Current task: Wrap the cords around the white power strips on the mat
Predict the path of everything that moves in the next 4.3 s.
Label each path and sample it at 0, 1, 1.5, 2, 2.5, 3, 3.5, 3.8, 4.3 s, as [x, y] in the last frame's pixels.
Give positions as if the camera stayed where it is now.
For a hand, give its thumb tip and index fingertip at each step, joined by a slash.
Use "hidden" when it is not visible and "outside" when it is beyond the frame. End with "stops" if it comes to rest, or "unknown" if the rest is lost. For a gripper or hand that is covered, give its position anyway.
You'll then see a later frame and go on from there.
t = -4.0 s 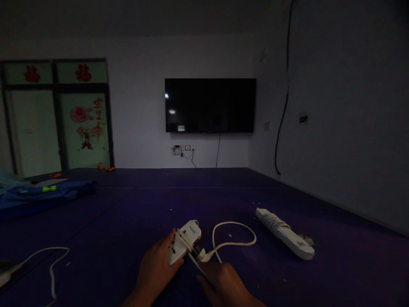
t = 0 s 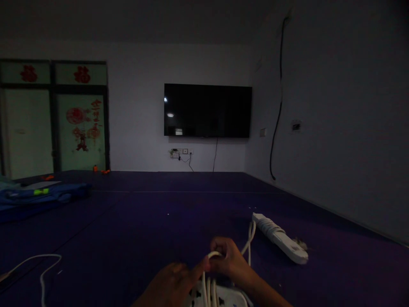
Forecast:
white power strip with cord: [211, 298] [196, 264] [185, 247] [183, 246] [181, 245] [190, 268] [198, 285] [201, 286] [190, 259]
left hand: [189, 303]/[206, 260] [192, 288]/[182, 239] [188, 263]/[180, 240] [182, 261]/[173, 238] [172, 259]/[173, 233] [176, 282]/[196, 253] [191, 300]/[199, 260] outside/[195, 266] [180, 269]/[181, 240]
right hand: [203, 269]/[213, 259] [203, 266]/[196, 265] [197, 280]/[193, 279] [203, 269]/[201, 275] [200, 278]/[199, 281] [190, 283]/[196, 259] [193, 275]/[189, 247] [191, 259]/[187, 253] [210, 254]/[205, 257]

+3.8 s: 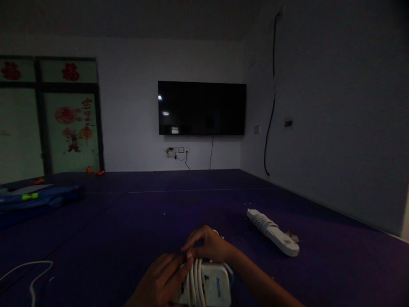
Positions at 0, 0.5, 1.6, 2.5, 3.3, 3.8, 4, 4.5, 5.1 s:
white power strip with cord: [196, 285] [186, 258] [178, 245] [185, 256] [163, 232] [158, 226] [163, 231] [182, 253] [183, 260]
left hand: outside/[190, 265] [175, 269]/[174, 241] [172, 257]/[169, 231] [184, 280]/[186, 241] [167, 246]/[154, 223] [161, 240]/[148, 221] [163, 248]/[150, 223] [183, 273]/[178, 236] [182, 281]/[180, 243]
right hand: [186, 259]/[182, 253] [206, 252]/[200, 255] [195, 281]/[194, 288] [196, 282]/[186, 269] [191, 276]/[188, 277] [189, 279]/[184, 287] [211, 261]/[202, 256] [229, 240]/[217, 232] [225, 243]/[213, 237]

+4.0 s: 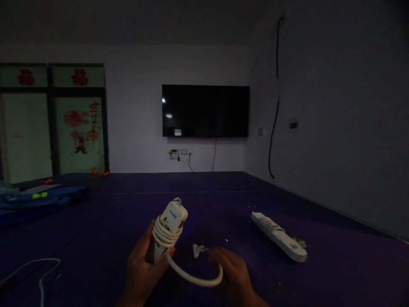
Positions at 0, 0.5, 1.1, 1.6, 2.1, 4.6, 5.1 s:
white power strip with cord: [167, 231] [185, 254] [186, 261] [185, 261] [180, 253] [194, 260] [192, 258]
left hand: [167, 247]/[154, 222] [186, 274]/[182, 237] [185, 282]/[184, 244] [182, 282]/[183, 246] [179, 269]/[177, 242] [202, 288]/[189, 249] [197, 283]/[183, 242]
right hand: [215, 262]/[206, 257] [233, 243]/[220, 234] [229, 246]/[216, 239] [225, 246]/[216, 236] [205, 272]/[209, 274] [196, 278]/[190, 277] [202, 268]/[194, 264]

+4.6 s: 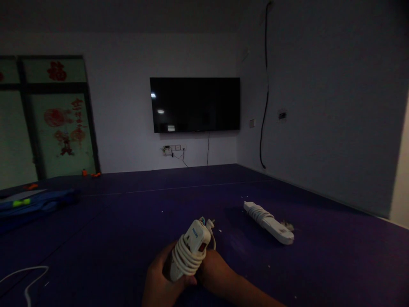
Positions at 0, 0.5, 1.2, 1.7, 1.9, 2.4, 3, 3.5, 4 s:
white power strip with cord: [188, 254] [187, 252] [169, 236] [178, 243] [182, 249] [189, 271] [193, 282] [200, 288] [199, 288]
left hand: [195, 280]/[182, 244] [190, 276]/[176, 238] [173, 248]/[161, 234] [178, 256]/[169, 234] [182, 267]/[173, 235] outside/[191, 250] outside/[191, 250] outside/[208, 276] outside/[196, 269]
right hand: [192, 271]/[186, 270] [197, 260]/[190, 258] [195, 263]/[193, 267] [195, 272]/[189, 271] [196, 273]/[191, 269] [192, 297]/[192, 275] [197, 272]/[194, 243] [205, 261]/[197, 238] [207, 259]/[194, 239]

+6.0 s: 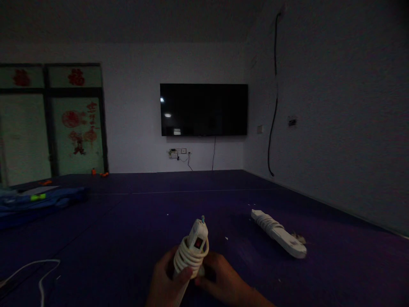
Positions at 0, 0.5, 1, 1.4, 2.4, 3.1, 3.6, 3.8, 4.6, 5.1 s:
white power strip with cord: [190, 258] [182, 256] [181, 257] [182, 257] [188, 255] [195, 253] [193, 256] stops
left hand: [190, 268]/[190, 248] [174, 250]/[187, 256] [178, 254]/[185, 250] [176, 257]/[178, 246] [188, 263]/[182, 244] [190, 262]/[186, 244] [185, 263]/[191, 257] [187, 263]/[191, 257] [189, 263]/[193, 260] [188, 262]/[191, 257]
right hand: [194, 289]/[191, 277] [191, 296]/[202, 293] [189, 294]/[199, 289] outside/[182, 269] [198, 284]/[192, 252] [203, 270]/[193, 256] [202, 274]/[186, 263] stops

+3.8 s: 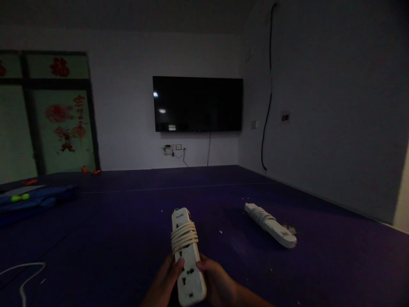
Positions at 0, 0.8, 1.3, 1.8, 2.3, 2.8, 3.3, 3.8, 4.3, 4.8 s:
white power strip with cord: [187, 252] [187, 254] [187, 253] [187, 253] [187, 253] [187, 253] [187, 253] [187, 253] [194, 239] [257, 195]
right hand: [197, 269]/[179, 260] [197, 268]/[183, 259] [198, 267]/[182, 259] [197, 266]/[183, 261] [197, 267]/[182, 261] [197, 266]/[182, 261] [197, 265]/[181, 259] [197, 266]/[182, 261] [203, 253]/[199, 235] [257, 207]/[266, 192]

